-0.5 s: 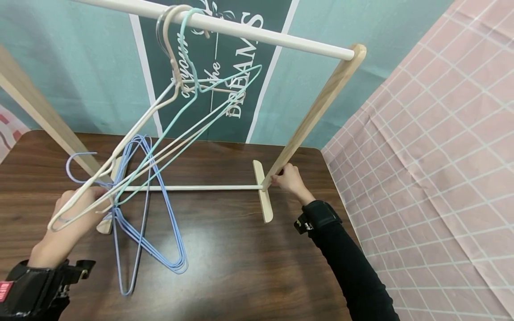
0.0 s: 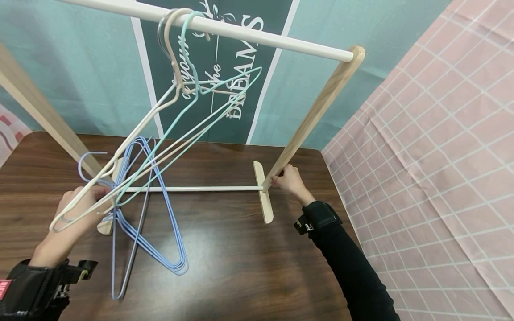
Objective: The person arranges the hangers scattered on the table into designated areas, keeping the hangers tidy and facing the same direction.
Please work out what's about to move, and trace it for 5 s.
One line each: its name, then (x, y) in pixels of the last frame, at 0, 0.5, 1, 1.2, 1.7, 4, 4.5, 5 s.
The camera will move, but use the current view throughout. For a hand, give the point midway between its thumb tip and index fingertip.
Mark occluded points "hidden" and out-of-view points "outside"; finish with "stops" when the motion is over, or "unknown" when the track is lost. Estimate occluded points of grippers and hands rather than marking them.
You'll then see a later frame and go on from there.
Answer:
blue wire hanger: (131, 202) (132, 203) (123, 199) (115, 195) (92, 181) (105, 147) (118, 126) (135, 114)
left hand: (114, 199) (124, 201) (110, 197) (106, 190) (84, 173) (91, 124) (110, 105) (123, 91)

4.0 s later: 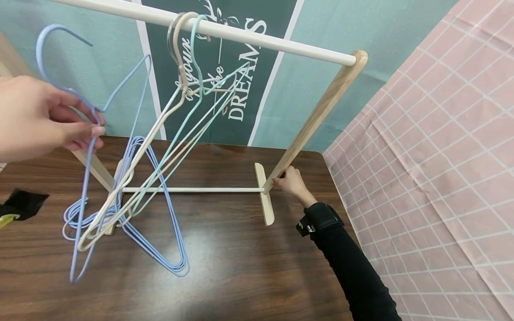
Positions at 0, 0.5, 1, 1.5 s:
blue wire hanger: (108, 147) (123, 127) (139, 115) (153, 110)
left hand: (95, 124) (115, 107) (128, 92) (148, 89)

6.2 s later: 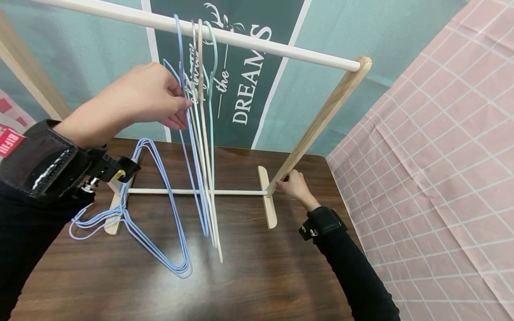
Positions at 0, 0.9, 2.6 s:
left hand: (192, 109) (160, 123) unknown

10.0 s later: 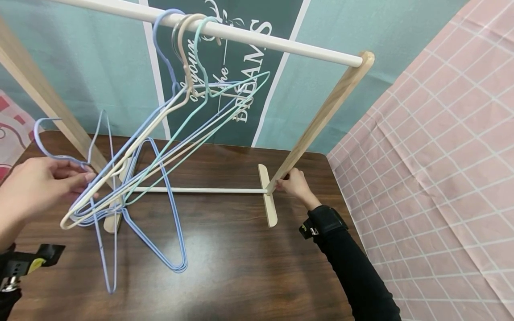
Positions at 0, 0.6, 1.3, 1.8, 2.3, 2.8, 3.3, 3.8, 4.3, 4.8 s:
blue wire hanger: (103, 189) (108, 172) (107, 157) (108, 150) (124, 143) (136, 134) (151, 125) (162, 122) (167, 128) (170, 135)
left hand: (90, 176) (97, 160) (100, 142) (100, 134) (119, 123) (128, 110) (154, 102) (168, 98) (174, 97) (177, 102)

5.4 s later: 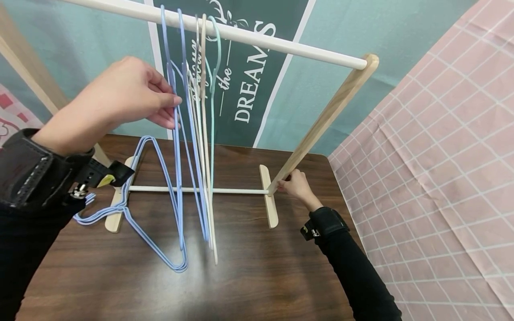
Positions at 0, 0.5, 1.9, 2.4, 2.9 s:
left hand: (182, 101) (183, 101) (165, 101) (149, 119) (137, 140)

